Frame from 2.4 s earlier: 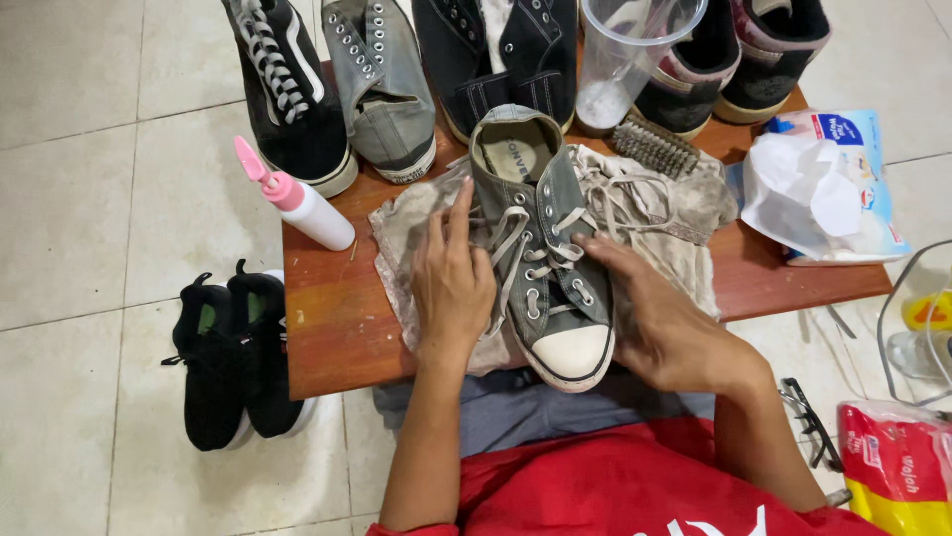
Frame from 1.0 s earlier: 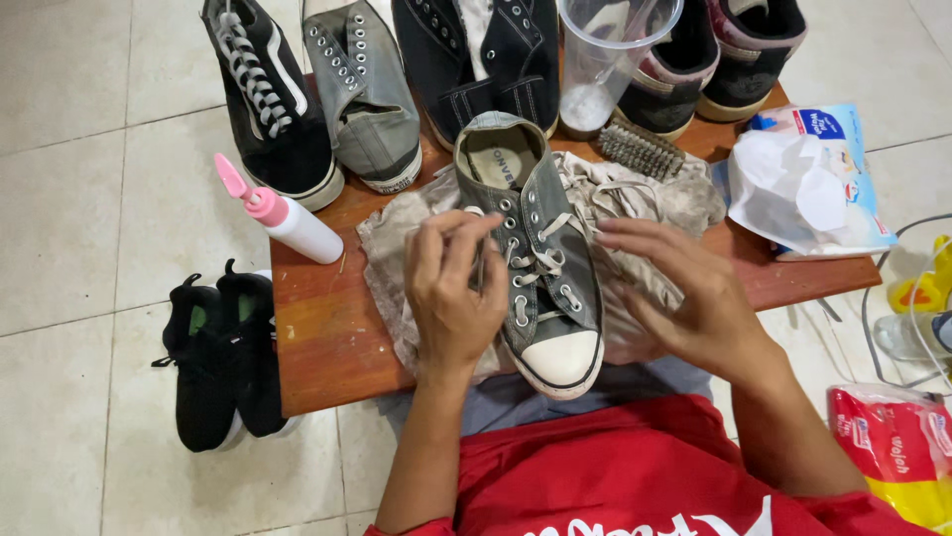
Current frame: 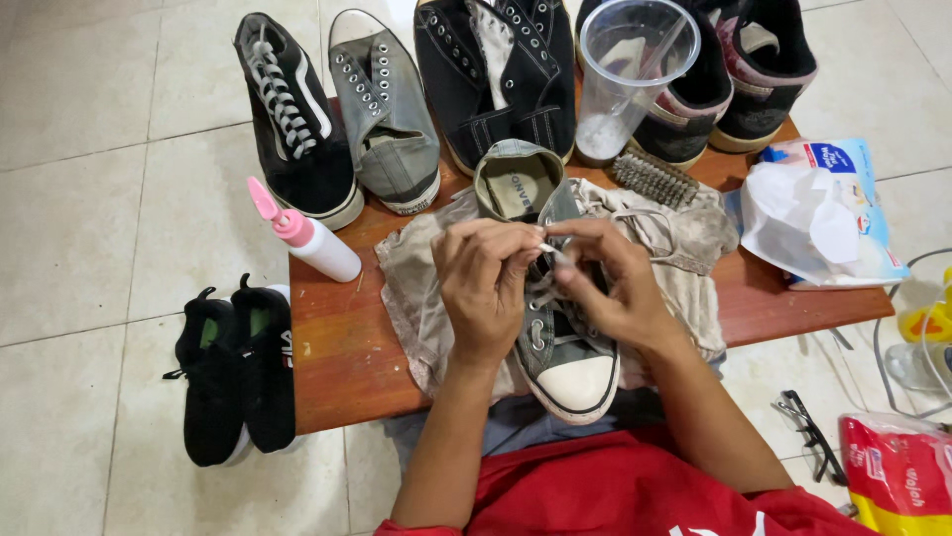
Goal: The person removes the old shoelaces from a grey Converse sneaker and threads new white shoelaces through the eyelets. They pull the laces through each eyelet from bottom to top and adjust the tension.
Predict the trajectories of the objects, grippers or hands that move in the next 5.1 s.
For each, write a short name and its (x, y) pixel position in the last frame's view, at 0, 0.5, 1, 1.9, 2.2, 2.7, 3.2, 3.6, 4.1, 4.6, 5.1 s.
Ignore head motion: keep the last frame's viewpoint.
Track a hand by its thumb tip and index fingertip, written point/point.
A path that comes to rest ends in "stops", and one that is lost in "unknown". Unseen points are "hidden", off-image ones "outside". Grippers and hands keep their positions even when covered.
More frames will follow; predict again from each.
grey Converse sneaker: (547, 280) (547, 281) (546, 272) (527, 252) (526, 261) stops
off-white shoelace: (546, 261) (571, 247) (553, 255) (553, 271) (582, 243) (588, 257) (544, 263) (569, 256) (524, 276) (513, 286) (563, 295)
left hand: (539, 247)/(539, 240) (559, 274)/(547, 238) (533, 250)/(523, 256) (522, 255)/(539, 250) (534, 255)/(527, 234) (535, 263)/(509, 256) (520, 267)/(505, 263) (531, 274)/(513, 263) (499, 282)/(503, 300) (439, 296)/(475, 317) (561, 283)/(521, 232)
right hand: (562, 255)/(559, 223) (617, 204)/(622, 207) (555, 226)/(577, 227) (528, 257)/(535, 251) (633, 211)/(611, 221) (721, 199)/(679, 194) (527, 256)/(531, 249) (600, 230)/(604, 214) (546, 260)/(525, 226) (551, 255)/(535, 229) (561, 273)/(568, 268)

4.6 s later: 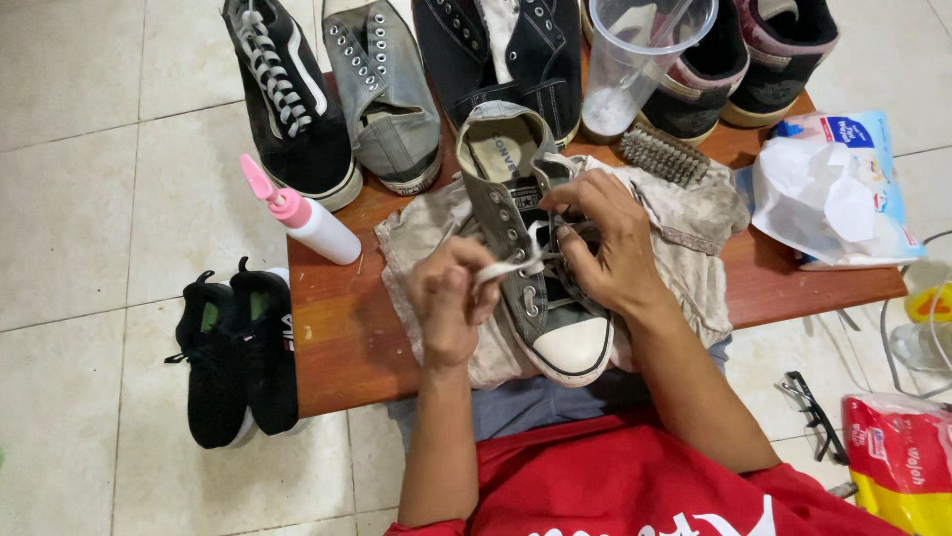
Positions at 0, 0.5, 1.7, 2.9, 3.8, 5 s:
off-white shoelace: (521, 266) (571, 276) (488, 274) (536, 288) (551, 246) (561, 229)
left hand: (444, 276)/(481, 298) (571, 262)/(530, 209) (457, 261)/(471, 265) (531, 252)/(546, 251) (520, 266)/(520, 256) (524, 246)/(511, 236)
right hand: (560, 234)/(543, 207) (571, 253)/(578, 248) (535, 240)/(528, 234) (586, 212)/(553, 216) (612, 215)/(601, 216) (642, 222)/(647, 155)

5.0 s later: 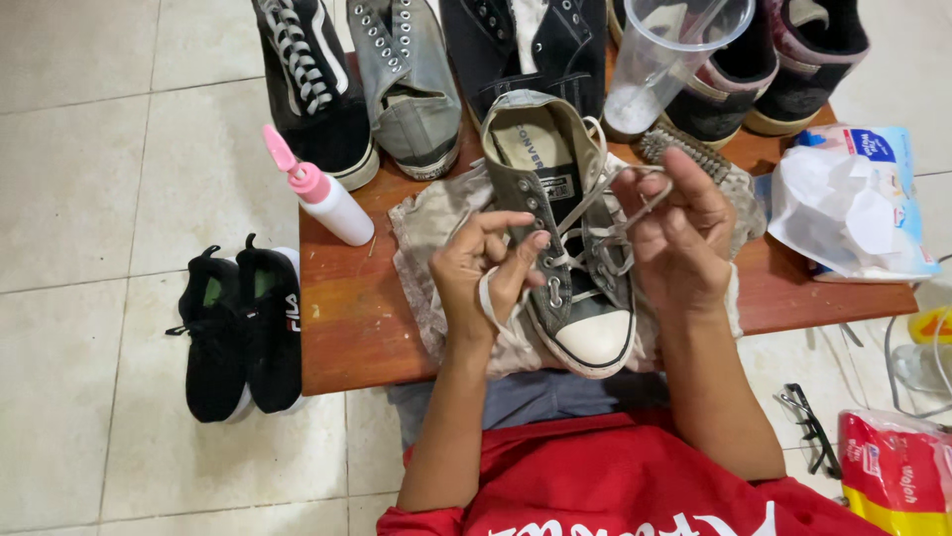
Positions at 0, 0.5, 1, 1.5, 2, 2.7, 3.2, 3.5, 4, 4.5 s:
off-white shoelace: (580, 220) (522, 279) (558, 246) (561, 236) (586, 224) (612, 217) (601, 218) (563, 232) (615, 197) (563, 250)
left hand: (542, 235)/(530, 224) (466, 225)/(513, 214) (557, 251)/(585, 206) (526, 239)/(535, 240) (522, 239)/(531, 242) (551, 242)/(535, 244) (545, 242)/(537, 247) (544, 239)/(536, 249) (554, 251)/(541, 258) (567, 256)/(557, 258)
right hand: (663, 218)/(673, 150) (565, 220)/(575, 206) (573, 224)/(587, 222) (599, 239)/(579, 208) (658, 168)/(656, 160) (697, 164)/(690, 167) (690, 175)/(674, 153) (555, 233)/(558, 233) (587, 199)/(647, 131) (563, 233)/(558, 204)

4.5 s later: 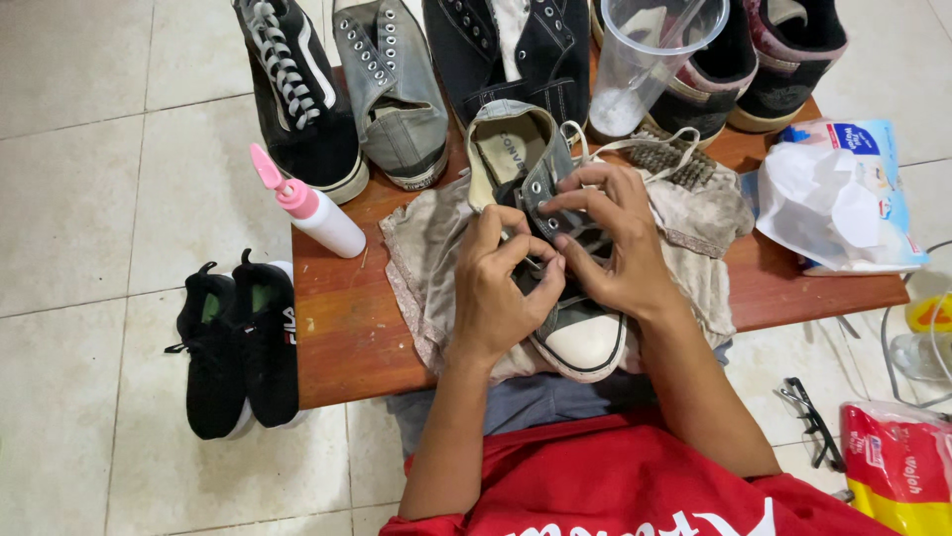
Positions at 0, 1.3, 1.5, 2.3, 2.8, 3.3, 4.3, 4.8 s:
off-white shoelace: (550, 256) (539, 263) (559, 254) (561, 251) (514, 275) (538, 245) (557, 250) (586, 231)
left hand: (555, 262)/(545, 264) (467, 251)/(462, 238) (582, 261)/(558, 224) (579, 257)/(552, 219) (472, 263)/(474, 258) (551, 255)/(552, 232) (522, 252)/(510, 253) (515, 253)/(506, 254)
right hand: (550, 239)/(544, 211) (598, 209)/(594, 216) (595, 211)/(592, 216) (595, 208)/(592, 214) (596, 208)/(594, 214) (577, 237)/(565, 245) (583, 219)/(594, 200) (648, 176)/(639, 179)

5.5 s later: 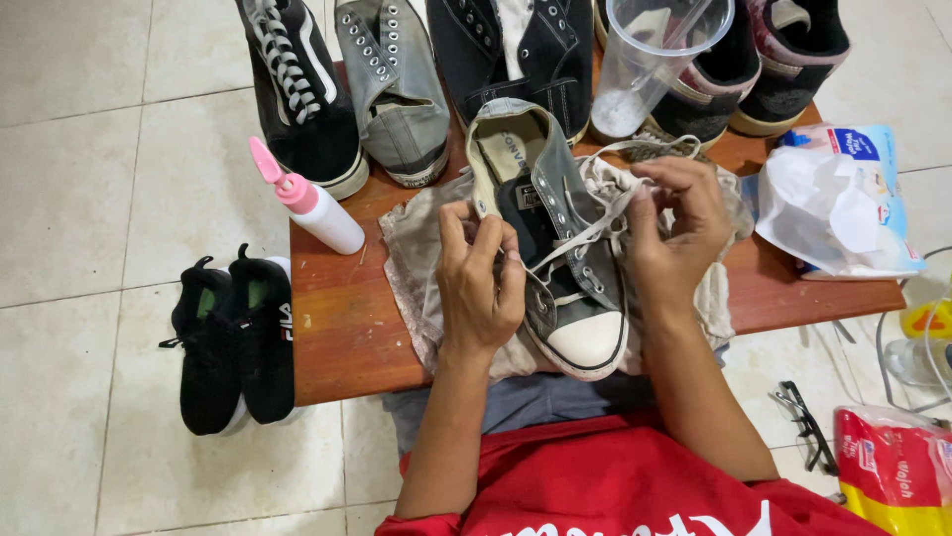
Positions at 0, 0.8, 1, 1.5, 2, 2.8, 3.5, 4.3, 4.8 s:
off-white shoelace: (586, 234) (565, 247) (540, 266) (582, 236) (592, 229) (584, 224) (584, 224) (579, 247) (587, 256)
left hand: (517, 252)/(508, 254) (514, 253)/(507, 256) (515, 253)/(509, 257) (521, 253)/(511, 253) (549, 255)/(553, 244) (556, 254)/(549, 252) (527, 243)/(551, 229) (538, 270)/(560, 267) (553, 260)/(579, 252)
right hand: (647, 175)/(646, 171) (573, 226)/(576, 177) (537, 263)/(539, 262) (608, 188)/(603, 184) (637, 197)/(617, 183) (585, 237)/(593, 229) (622, 249)/(620, 226) (612, 241)/(608, 202) (617, 219)/(590, 227)

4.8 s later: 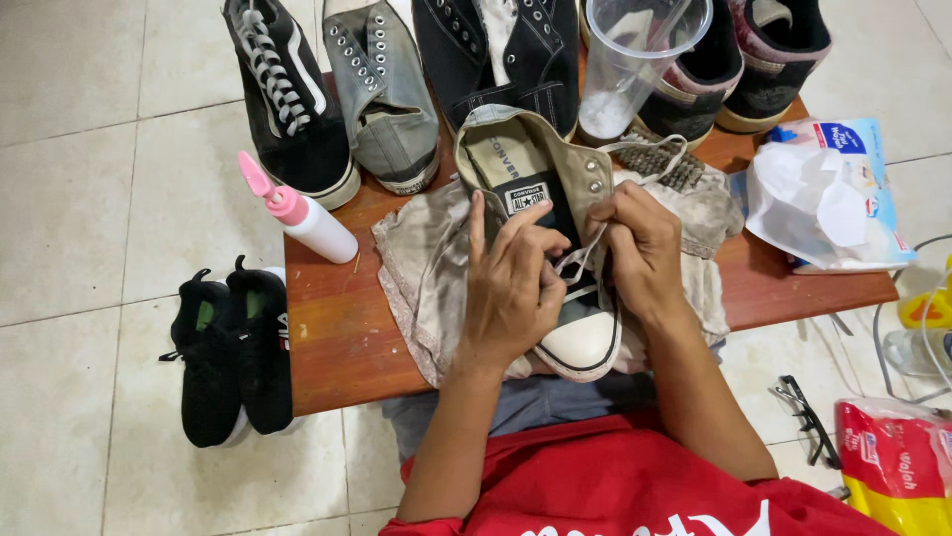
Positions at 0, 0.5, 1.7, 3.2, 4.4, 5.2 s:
off-white shoelace: (577, 259) (571, 266) (560, 256) (574, 273) (571, 258) (570, 284)
left hand: (544, 263)/(569, 255) (560, 248)/(550, 255) (541, 244)/(542, 242) (567, 251)/(570, 256) (584, 257)/(579, 233) (573, 257)/(582, 225)
right hand: (606, 221)/(581, 229) (578, 231)/(600, 245) (585, 219)/(589, 207) stops

